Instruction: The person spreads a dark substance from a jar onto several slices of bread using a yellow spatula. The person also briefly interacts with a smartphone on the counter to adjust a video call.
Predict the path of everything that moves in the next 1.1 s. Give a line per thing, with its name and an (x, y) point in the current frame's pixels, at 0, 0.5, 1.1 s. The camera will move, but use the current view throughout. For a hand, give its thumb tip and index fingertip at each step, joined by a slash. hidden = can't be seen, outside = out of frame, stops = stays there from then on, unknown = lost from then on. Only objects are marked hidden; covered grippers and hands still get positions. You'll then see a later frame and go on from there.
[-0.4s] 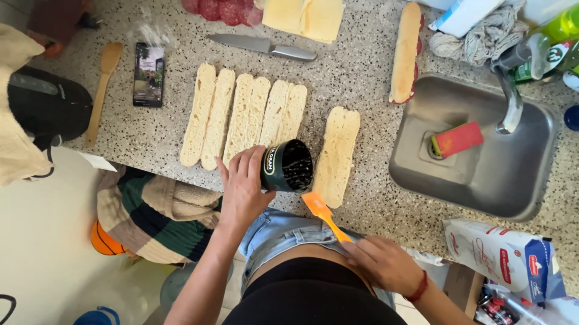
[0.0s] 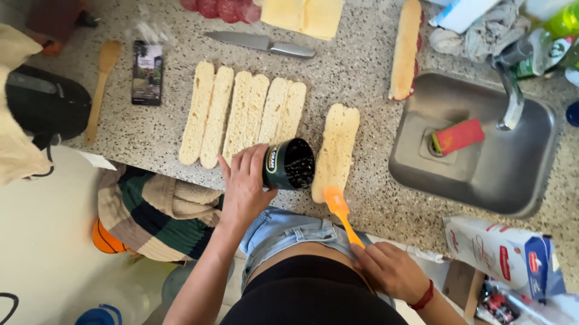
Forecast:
yellow-orange spatula: (342, 215) (350, 209) (354, 198)
right hand: (354, 265)/(351, 247) (377, 250)/(369, 239) (389, 235)/(375, 225)

